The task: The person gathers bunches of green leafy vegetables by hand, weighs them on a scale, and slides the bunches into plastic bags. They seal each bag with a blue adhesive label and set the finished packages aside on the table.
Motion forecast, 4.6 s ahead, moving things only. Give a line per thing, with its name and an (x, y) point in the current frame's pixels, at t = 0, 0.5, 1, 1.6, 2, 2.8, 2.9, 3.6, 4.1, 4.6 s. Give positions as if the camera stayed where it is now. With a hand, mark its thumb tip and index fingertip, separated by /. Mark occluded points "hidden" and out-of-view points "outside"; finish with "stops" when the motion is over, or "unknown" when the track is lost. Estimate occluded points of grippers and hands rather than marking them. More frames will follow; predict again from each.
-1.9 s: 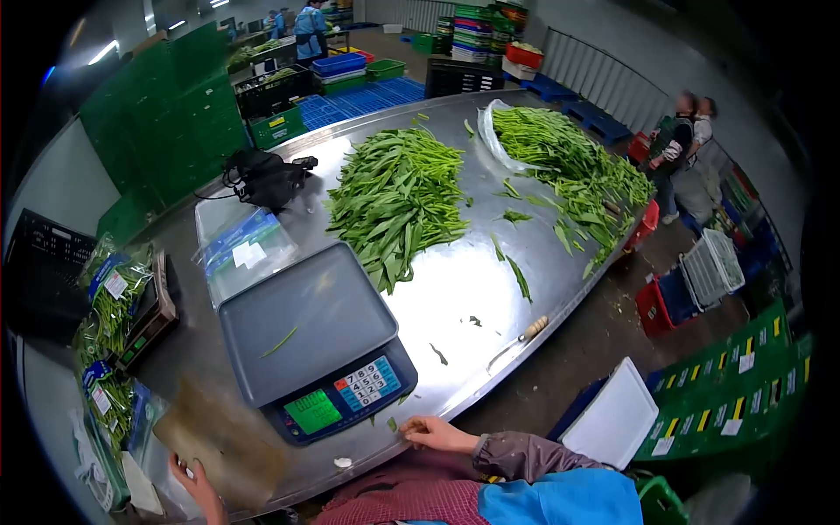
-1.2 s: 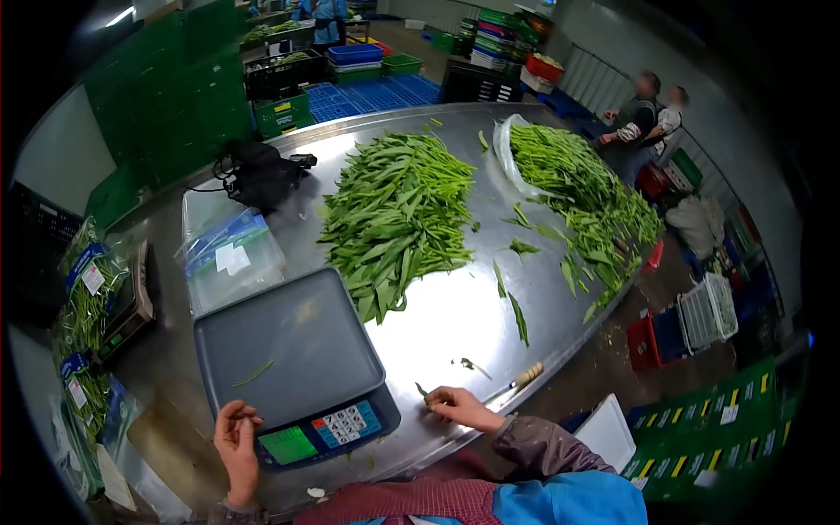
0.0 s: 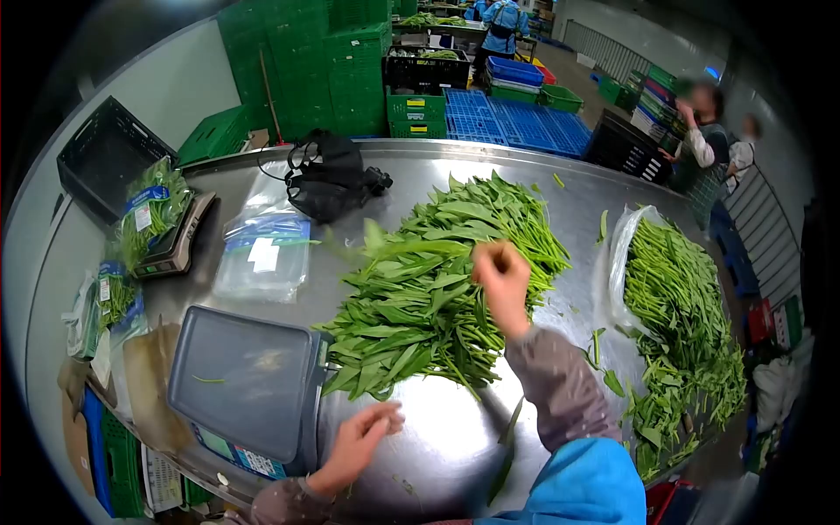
bunch of leafy green stalks: (420, 248) (353, 388) (390, 368) (375, 380) (378, 378) (370, 373) (364, 372) (367, 376) (367, 378) (365, 400)
left hand: (387, 421)/(397, 408) (406, 401)/(421, 398) (443, 395)/(454, 386) (422, 398)/(432, 403) (413, 403)/(426, 406) (408, 405)/(419, 412) (405, 404)/(416, 412) (413, 410)/(422, 412) (420, 414)/(429, 408) (418, 422)/(420, 424)
right hand: (478, 255)/(475, 255) (518, 277)/(516, 270) (444, 384)/(445, 376) (474, 284)/(481, 272) (467, 346)/(461, 344) (504, 297)/(521, 262) (508, 286)/(528, 248) (492, 330)/(492, 304) (474, 369)/(481, 351) (460, 354)/(471, 344)

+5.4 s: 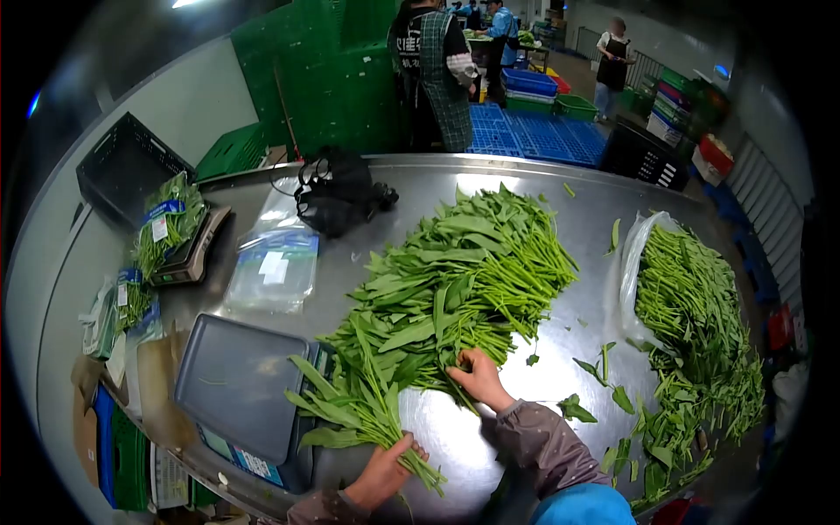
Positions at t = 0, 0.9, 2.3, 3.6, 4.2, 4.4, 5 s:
bunch of leafy green stalks: (361, 409) (354, 404) (357, 384) (377, 405) (257, 359) (250, 360) (249, 361)
left hand: (409, 438)/(409, 439) (406, 437)/(410, 440) (415, 422)/(412, 419) (370, 472)/(374, 446) (209, 383)/(214, 368) (193, 382)/(196, 365) (156, 411)/(159, 395)
right hand: (451, 370)/(458, 365) (551, 281)/(571, 252) (585, 240)/(584, 231) (373, 480)/(377, 454) (227, 411)/(233, 406) (230, 426)/(246, 425) (268, 435)/(278, 440)

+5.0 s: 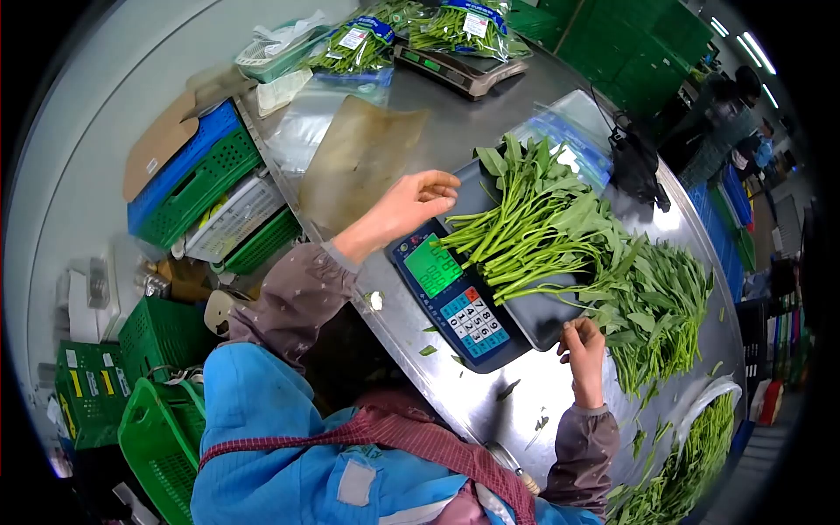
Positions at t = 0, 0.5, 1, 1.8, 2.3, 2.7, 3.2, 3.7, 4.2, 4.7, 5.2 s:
handful of leafy green stalks: hidden hidden hidden hidden hidden (707, 304) (702, 304) (722, 296) (754, 292) (732, 302) (574, 245)
left hand: (449, 205)/(456, 187) (522, 300)/(533, 286) (480, 407)/(486, 400) (503, 401)/(504, 392) unknown
right hand: (566, 324)/(565, 332) (568, 368)/(564, 370) (657, 387)/(658, 386) (697, 337)/(703, 335) unknown

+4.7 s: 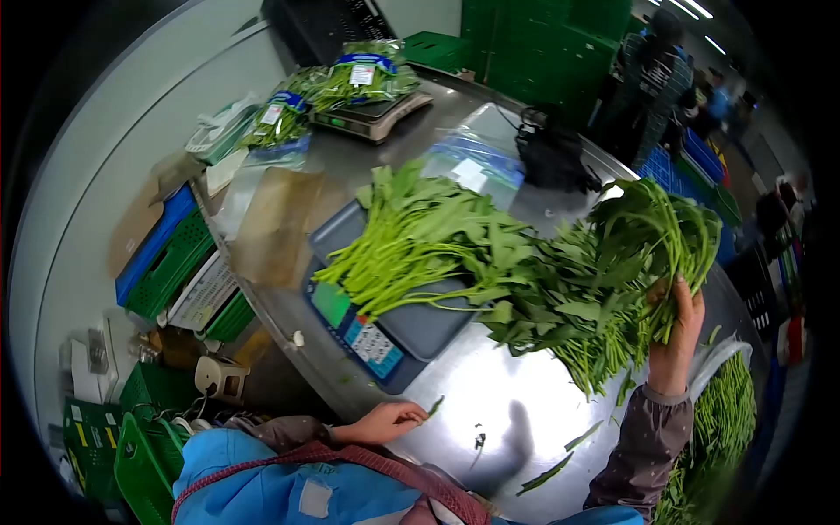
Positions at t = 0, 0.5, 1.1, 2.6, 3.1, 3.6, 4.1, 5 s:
handful of leafy green stalks: (656, 243) (420, 246) hidden hidden hidden hidden hidden hidden
a few leafy green stalks: hidden hidden hidden (624, 337) (606, 330) (593, 349) (537, 332) (537, 332)
left hand: (414, 422)/(422, 415) (309, 355)/(322, 350) (295, 328)/(306, 325) (301, 342)/(313, 339) (300, 347)/(312, 342) (304, 348)/(314, 344) (306, 346)/(316, 342) (353, 224)/(359, 222)
right hand: (678, 274)/(675, 266) (396, 278)/(419, 267) (431, 330)/(459, 323) (575, 416)/(585, 403) (571, 416)/(576, 403) (577, 417)/(598, 409) (606, 385)/(603, 381) (447, 287)/(465, 292)

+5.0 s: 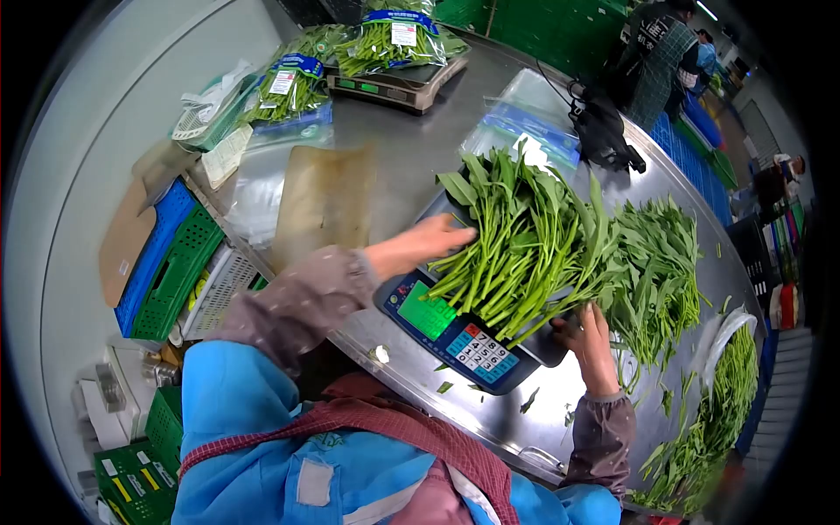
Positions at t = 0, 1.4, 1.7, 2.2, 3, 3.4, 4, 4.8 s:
translucent brown wrapping sheet: (324, 203) (306, 220) (315, 230) (248, 253) (263, 235) (263, 246) (277, 279) (278, 264)
bunch of leafy green stalks: (518, 243) (312, 195) (322, 195) (303, 226) (262, 258) (255, 257) (271, 264) (270, 248)
left hand: (473, 234)/(459, 222) (273, 242)/(268, 217) (288, 225)/(292, 227) (264, 204)/(277, 201) (253, 259)/(266, 237) (239, 286)/(251, 267) (270, 234)/(273, 230) (274, 191)/(274, 189)
right hand: (586, 303)/(580, 296) (373, 218)/(392, 203) (369, 229)/(373, 203) (247, 277)/(266, 281) (283, 249)/(301, 262) (273, 297)/(298, 251) (282, 307)/(318, 268) (282, 315)/(309, 263)

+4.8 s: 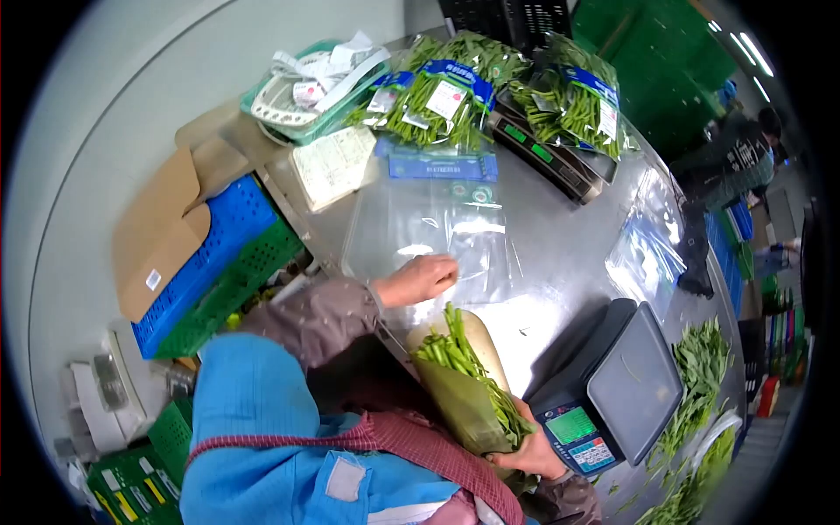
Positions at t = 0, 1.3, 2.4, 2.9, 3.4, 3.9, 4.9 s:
translucent brown wrapping sheet: (466, 387) (490, 348) (573, 315) (517, 345) (538, 353) (726, 78) (460, 96)
bunch of leafy green stalks: (472, 378) (502, 352) (656, 304) (548, 343) (557, 333) (553, 339) (548, 295)
clear plastic bag with blue band: (444, 236) (535, 297) (652, 322) (552, 345) (555, 336) (572, 327) (539, 310)
left hand: (449, 275)/(448, 271) (456, 345)/(466, 328) (626, 254)/(620, 275) (554, 315)/(563, 318) (558, 312)/(562, 327) (556, 310)/(561, 325) (459, 334)/(464, 309)
right hand: (490, 456)/(510, 395) (540, 371)/(536, 368) (702, 402)/(682, 414) (692, 370)/(684, 373) (633, 416)/(636, 403) unknown

